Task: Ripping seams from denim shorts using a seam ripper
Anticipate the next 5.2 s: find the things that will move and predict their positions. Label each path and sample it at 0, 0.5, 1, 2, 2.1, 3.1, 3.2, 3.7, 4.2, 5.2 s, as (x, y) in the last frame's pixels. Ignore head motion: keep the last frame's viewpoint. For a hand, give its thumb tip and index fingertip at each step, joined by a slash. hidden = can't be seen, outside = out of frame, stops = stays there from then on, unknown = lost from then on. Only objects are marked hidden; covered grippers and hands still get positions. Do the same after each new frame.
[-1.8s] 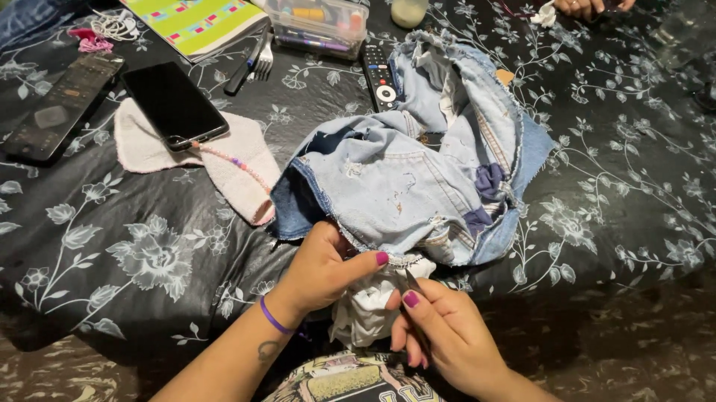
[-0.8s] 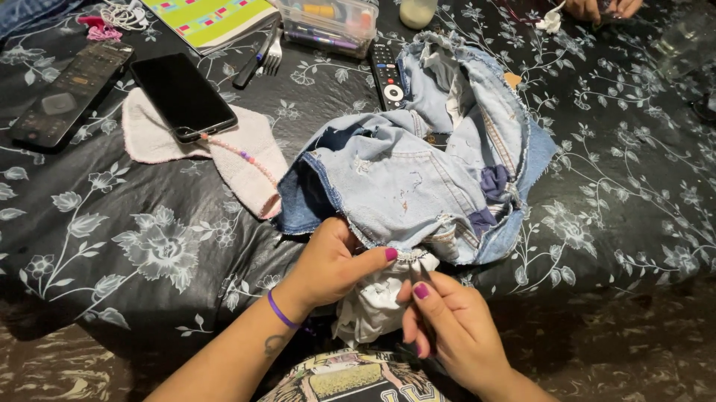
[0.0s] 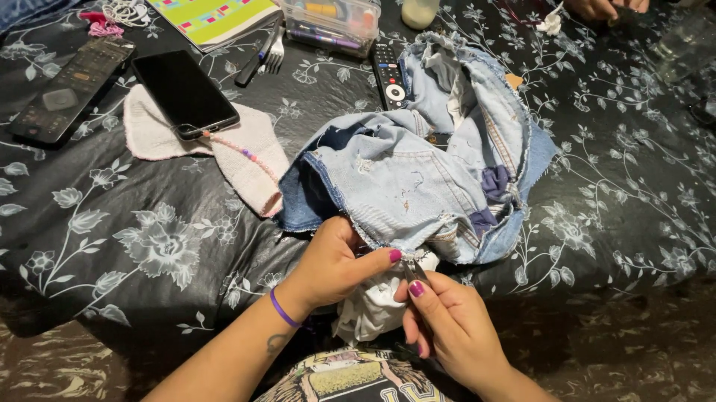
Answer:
yellow-handled thread snips (seam ripper): (416, 283) (417, 282) (416, 280) (441, 273) (434, 277) (420, 292) stops
left hand: (397, 252)/(383, 259) (397, 252)/(377, 262) (396, 253)/(339, 256) (397, 259)/(349, 264) (397, 256)/(353, 267) (398, 255)/(349, 253) (398, 255)/(348, 253) (395, 257)/(349, 255) (396, 252)/(387, 249) (395, 254)/(386, 244)
right hand: (415, 284)/(395, 303) (416, 284)/(396, 301) (415, 281)/(396, 299) (460, 257)/(418, 266) (449, 260)/(410, 277) (428, 266)/(402, 293) (429, 265)/(403, 292) (428, 265)/(400, 290) (422, 269)/(404, 297) (422, 269)/(401, 293)

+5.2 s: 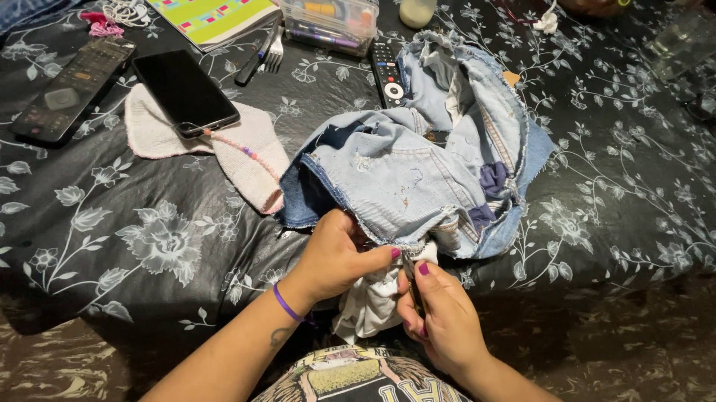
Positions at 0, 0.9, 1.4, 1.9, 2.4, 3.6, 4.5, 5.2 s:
yellow-handled thread snips (seam ripper): (415, 286) (425, 283) (453, 284) (444, 276) (424, 286) (416, 288) (421, 282) (422, 288)
left hand: (394, 250)/(385, 240) (394, 254)/(347, 262) (395, 247)/(397, 207) (399, 254)/(396, 248) (394, 249)/(396, 225) (392, 249)/(392, 224) (393, 250)/(394, 221) (394, 250)/(395, 215)
right hand: (421, 265)/(400, 288) (431, 264)/(416, 292) (467, 262)/(443, 272) (456, 263)/(431, 273) (429, 262)/(408, 288) (426, 265)/(400, 292) (430, 261)/(407, 287) (424, 261)/(406, 291)

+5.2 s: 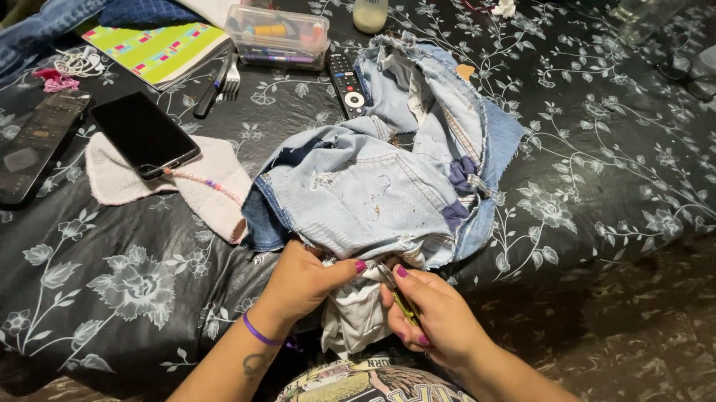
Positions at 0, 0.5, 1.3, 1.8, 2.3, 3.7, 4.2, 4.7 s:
light blue denim shorts: (386, 171) (387, 171) (379, 172) (374, 173) (382, 173) (391, 171) (386, 155) (378, 152)
yellow-handled thread snips (seam ripper): (398, 296) (398, 294) (394, 297) (397, 294) (403, 298) (407, 233) (398, 194) (429, 226)
left hand: (362, 263)/(362, 226) (360, 263)/(361, 233) (366, 266)/(318, 277) (356, 264)/(325, 277) (359, 265)/(348, 270) (379, 281)/(366, 241) (372, 238)/(364, 228) (365, 235)/(361, 229)
right hand: (397, 268)/(382, 301) (398, 266)/(382, 298) (405, 276)/(381, 300) (403, 271)/(384, 303) (403, 271)/(388, 304) (382, 241)/(398, 213) (375, 196)/(385, 197) (438, 215)/(408, 224)

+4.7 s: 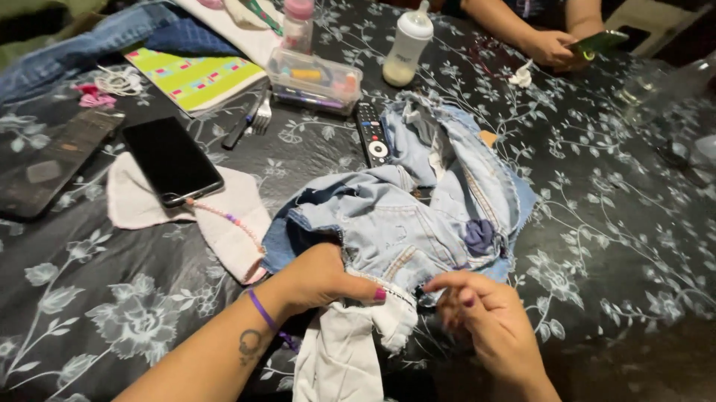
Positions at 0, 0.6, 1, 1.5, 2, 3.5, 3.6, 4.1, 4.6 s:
light blue denim shorts: (403, 212) (395, 219) (393, 221) stops
yellow-handled thread snips (seam ripper): (451, 297) (408, 304) (404, 302) (402, 300) (406, 298) (402, 303) (402, 303) (393, 299) (401, 307)
left hand: (382, 296)/(377, 286) (380, 299)/(365, 292) (381, 301)/(347, 290) (383, 301)/(342, 287) (379, 301)/(338, 289) (373, 308)/(331, 293) stops
right hand: (463, 289)/(427, 290) (411, 312)/(416, 319) (406, 310)/(411, 322) (405, 304)/(411, 315) (409, 299)/(420, 312) (408, 308)/(419, 319) (406, 307)/(417, 318) (397, 301)/(414, 317) (405, 313)/(414, 323)

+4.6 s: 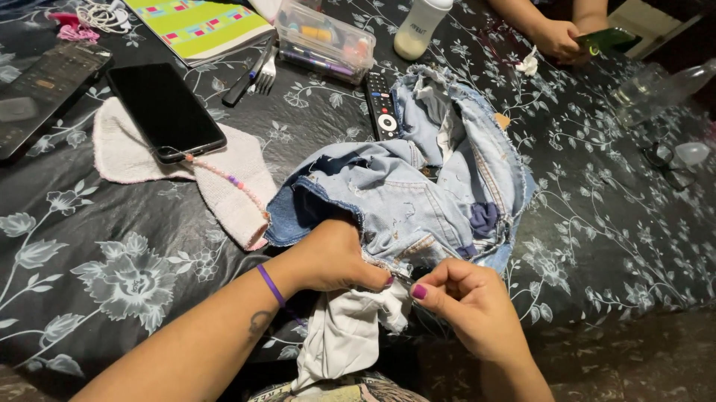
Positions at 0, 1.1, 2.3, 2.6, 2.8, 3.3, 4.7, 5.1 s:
yellow-handled thread snips (seam ripper): (411, 284) (414, 282) (410, 281) (406, 279) (404, 278) (422, 287) (417, 290) (434, 290)
left hand: (384, 283)/(342, 264) (385, 283)/(357, 270) (387, 285)/(348, 265) (390, 284)/(349, 278) (387, 286)/(345, 277) (389, 285)/(355, 273) (387, 289)/(355, 268) (392, 286)/(343, 266)
right hand: (415, 289)/(422, 300) (419, 286)/(426, 297) (415, 287)/(423, 299) (411, 283)/(426, 298) (410, 280)/(424, 297) (423, 294)/(429, 301) (420, 291)/(419, 293) (440, 296)/(436, 296)

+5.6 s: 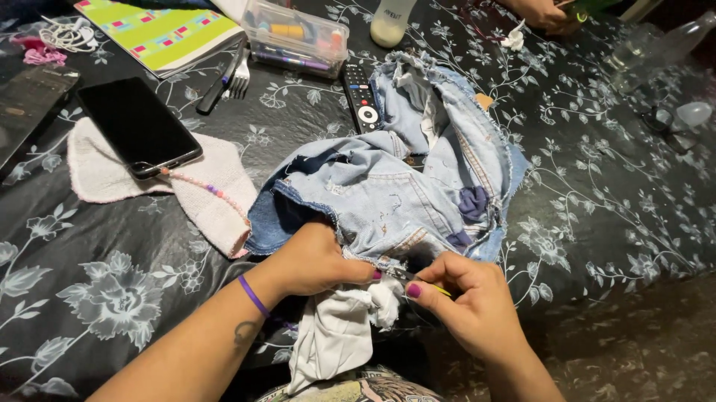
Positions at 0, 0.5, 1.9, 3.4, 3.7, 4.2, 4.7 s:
light blue denim shorts: (392, 186) (391, 187) (392, 188) (391, 189) (390, 188) (401, 185) (407, 182)
yellow-handled thread snips (seam ripper): (426, 285) (419, 285) (402, 279) (393, 280) (399, 271) (436, 246) (442, 236)
left hand: (372, 275)/(336, 268) (366, 275)/(348, 272) (377, 280)/(350, 271) (373, 284)/(331, 267) (378, 283)/(373, 259) (372, 281)/(348, 271) (377, 278)/(334, 259)
right hand: (410, 287)/(421, 295) (407, 290)/(415, 294) (400, 287)/(412, 293) (392, 287)/(402, 293) (401, 272)/(417, 288) (389, 263)/(417, 243) (398, 242)/(434, 238)

